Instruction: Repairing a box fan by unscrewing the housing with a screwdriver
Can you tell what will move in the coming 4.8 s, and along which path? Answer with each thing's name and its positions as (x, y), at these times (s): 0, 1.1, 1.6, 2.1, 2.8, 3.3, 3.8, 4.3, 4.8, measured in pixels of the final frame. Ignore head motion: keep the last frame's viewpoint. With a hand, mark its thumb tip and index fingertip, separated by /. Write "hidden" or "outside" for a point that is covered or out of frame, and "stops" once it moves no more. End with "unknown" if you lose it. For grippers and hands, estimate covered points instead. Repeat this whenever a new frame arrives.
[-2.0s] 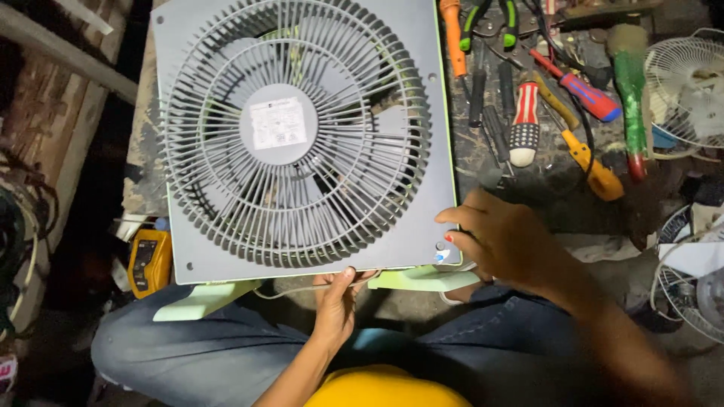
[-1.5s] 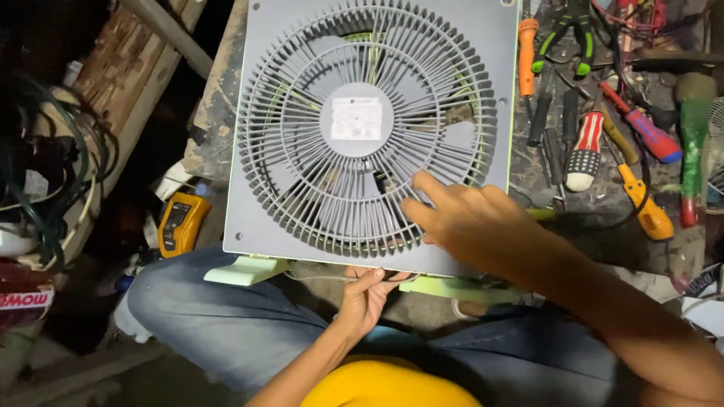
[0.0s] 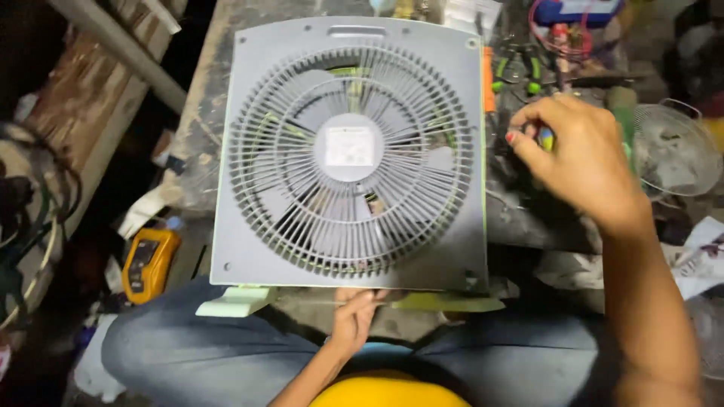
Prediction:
gray and green box fan: (351, 153) (331, 133) (264, 94) (216, 98) (357, 90) (354, 106) (319, 116) (352, 105) (352, 105)
lime green screwdriver with blue cap: (546, 139) (517, 169) (602, 145) (561, 160) (414, 276) (389, 280) (529, 227) hidden hidden
left hand: (370, 293)/(365, 293) (285, 274)/(291, 276) (121, 232)/(140, 171) unknown
right hand: (509, 144)/(508, 132) (472, 117)/(487, 118) (556, 25)/(572, 23) (574, 68)/(566, 75) (418, 213)/(424, 216) (385, 224)/(395, 232) (503, 221)/(493, 223) (566, 189)/(573, 199) (583, 187)/(588, 196)

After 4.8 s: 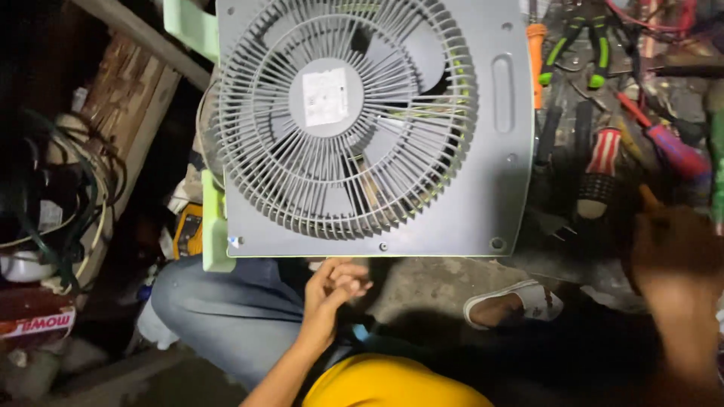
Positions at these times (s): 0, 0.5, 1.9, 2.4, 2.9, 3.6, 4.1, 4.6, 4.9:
gray and green box fan: (351, 113) (353, 113) (337, 111) (332, 117) (340, 121) (333, 116) (335, 110) (335, 110) (329, 110)
lime green screwdriver with blue cap: hidden hidden (506, 296) (505, 292) (502, 290) (523, 278) (519, 277) (503, 279) (507, 281)
left hand: (354, 281)/(353, 266) (352, 249)/(350, 257) (407, 276)/(398, 284) (428, 263)/(421, 245) (353, 272)/(344, 274) (365, 232)/(330, 201) (357, 233)/(323, 198) (356, 232)/(325, 199) (288, 257)/(271, 258)
right hand: (646, 212)/(652, 223) (592, 238)/(600, 235) (476, 266)/(470, 263) (474, 264)/(469, 264) (471, 265)/(466, 262) (498, 277)/(488, 249) (497, 278)/(484, 248) (490, 271)/(474, 238) (495, 275)/(476, 237)

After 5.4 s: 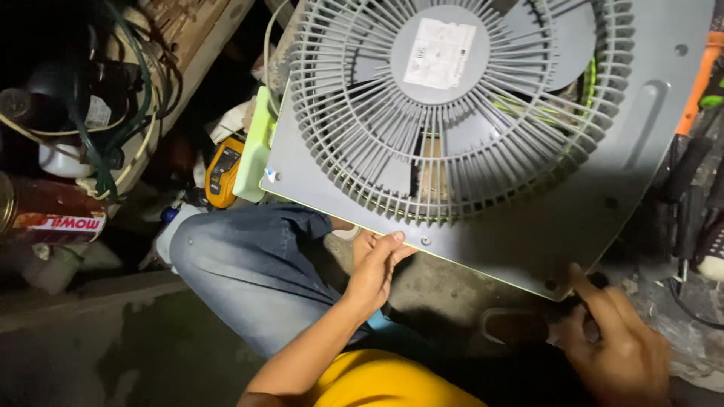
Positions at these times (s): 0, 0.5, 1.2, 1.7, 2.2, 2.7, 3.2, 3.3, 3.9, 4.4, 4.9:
gray and green box fan: (458, 90) (461, 84) (464, 81) (465, 84) (456, 83) (443, 85) (442, 83) (442, 81) (442, 83) (447, 81) (450, 79)
lime green screwdriver with blue cap: (590, 329) (592, 328) (518, 334) (463, 299) (519, 299) (660, 381) (640, 370) (637, 368) (616, 357) (518, 323) hidden
left hand: (402, 235)/(399, 241) (404, 231)/(394, 235) (408, 234)/(396, 199) (413, 239)/(395, 200) (407, 237)/(393, 203) (407, 238)/(396, 218) (398, 235)/(386, 232) (396, 234)/(391, 218) (391, 229)/(381, 215) (398, 233)/(390, 223) (404, 233)/(395, 220)
right hand: (581, 309)/(573, 269) (582, 311)/(578, 264) (495, 288)/(491, 294) (450, 271)/(450, 270) (503, 272)/(496, 269) (634, 321)/(648, 320) (591, 312)/(596, 310) (602, 315)/(605, 315) (584, 307)/(591, 312) (487, 278)/(493, 288) (427, 243)/(423, 252)

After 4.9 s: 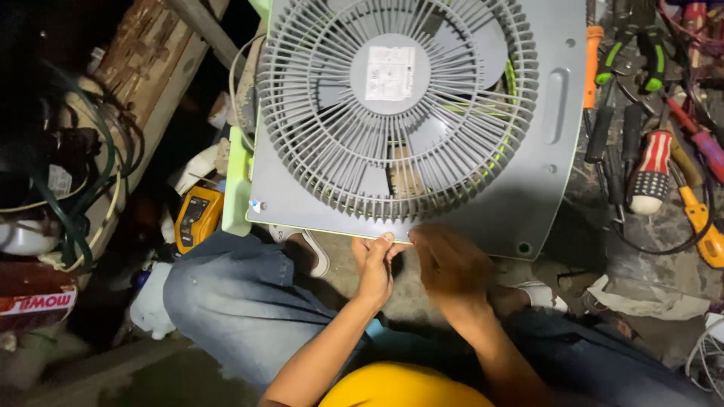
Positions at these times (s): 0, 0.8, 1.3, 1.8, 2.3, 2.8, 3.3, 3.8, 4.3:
lime green screwdriver with blue cap: hidden hidden hidden (512, 258) (463, 247) (457, 248) (408, 247) (408, 235) (407, 223)
left hand: (390, 234)/(379, 225) (388, 235)/(379, 226) (386, 234)/(375, 226) (387, 234)/(373, 237) (387, 234)/(376, 229) (388, 235)/(379, 226) (386, 235)/(373, 220) (399, 257)/(381, 244) (412, 227)/(402, 219)
right hand: (416, 232)/(414, 241) (424, 244)/(415, 237) (427, 261)/(411, 245) (512, 247)/(514, 242) (492, 221)/(500, 253) (468, 228)/(481, 253) (401, 258)/(389, 246) (379, 237)/(385, 241) (391, 231)/(396, 217)

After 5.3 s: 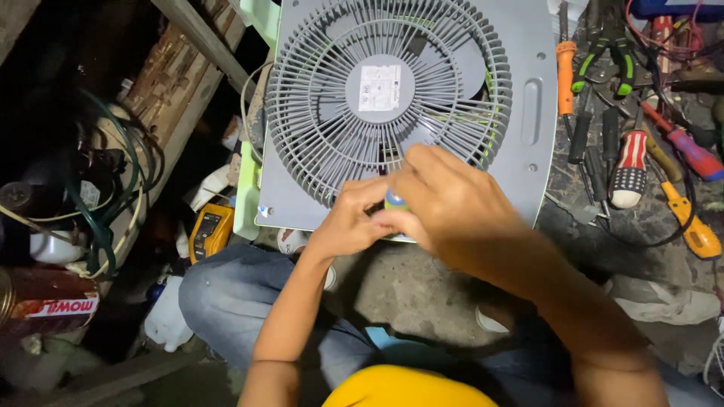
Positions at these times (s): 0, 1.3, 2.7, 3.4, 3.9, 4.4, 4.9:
lime green screwdriver with blue cap: (395, 200) (394, 200) hidden (420, 192) (403, 194) (416, 191) (428, 197)
left hand: (406, 214)/(410, 201) (414, 220)/(414, 202) (424, 223)/(422, 215) (424, 224)/(424, 193) (415, 221)/(429, 193) (419, 230)/(432, 195) (425, 229)/(429, 206)
right hand: (378, 211)/(390, 191) (403, 207)/(373, 180) (400, 205)/(386, 188) (403, 202)/(409, 174) (413, 193)/(395, 168) (410, 195)/(405, 175) (415, 201)/(427, 184)

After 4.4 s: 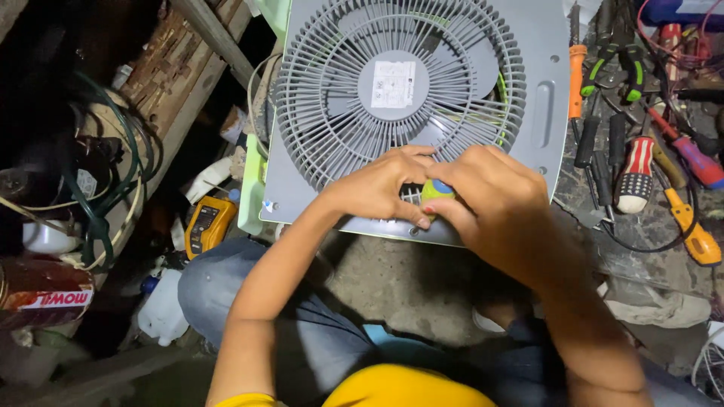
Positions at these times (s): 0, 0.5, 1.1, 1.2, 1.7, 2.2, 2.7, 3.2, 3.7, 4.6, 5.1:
lime green screwdriver with blue cap: (436, 193) (446, 199) (438, 191) (430, 203) (429, 204) (439, 199) (411, 205) (410, 199) (410, 205) (490, 215) (463, 215)
left hand: (432, 231)/(445, 197) (439, 230)/(443, 207) (444, 220)/(416, 203) (434, 225)/(433, 207) (435, 230)/(428, 208) (435, 215)/(435, 203) (422, 222)/(429, 202) (429, 223)/(407, 208) (422, 216)/(393, 215) (386, 261)/(410, 235) (366, 247)/(360, 252)
right hand: (429, 196)/(425, 176) (433, 202)/(445, 186) (421, 196)/(440, 173) (428, 206)/(419, 173) (433, 198)/(422, 176) (439, 197)/(437, 173) (410, 205)/(391, 187) (407, 198)/(394, 175) (401, 211)/(396, 179) (495, 214)/(523, 184) (455, 221)/(476, 190)

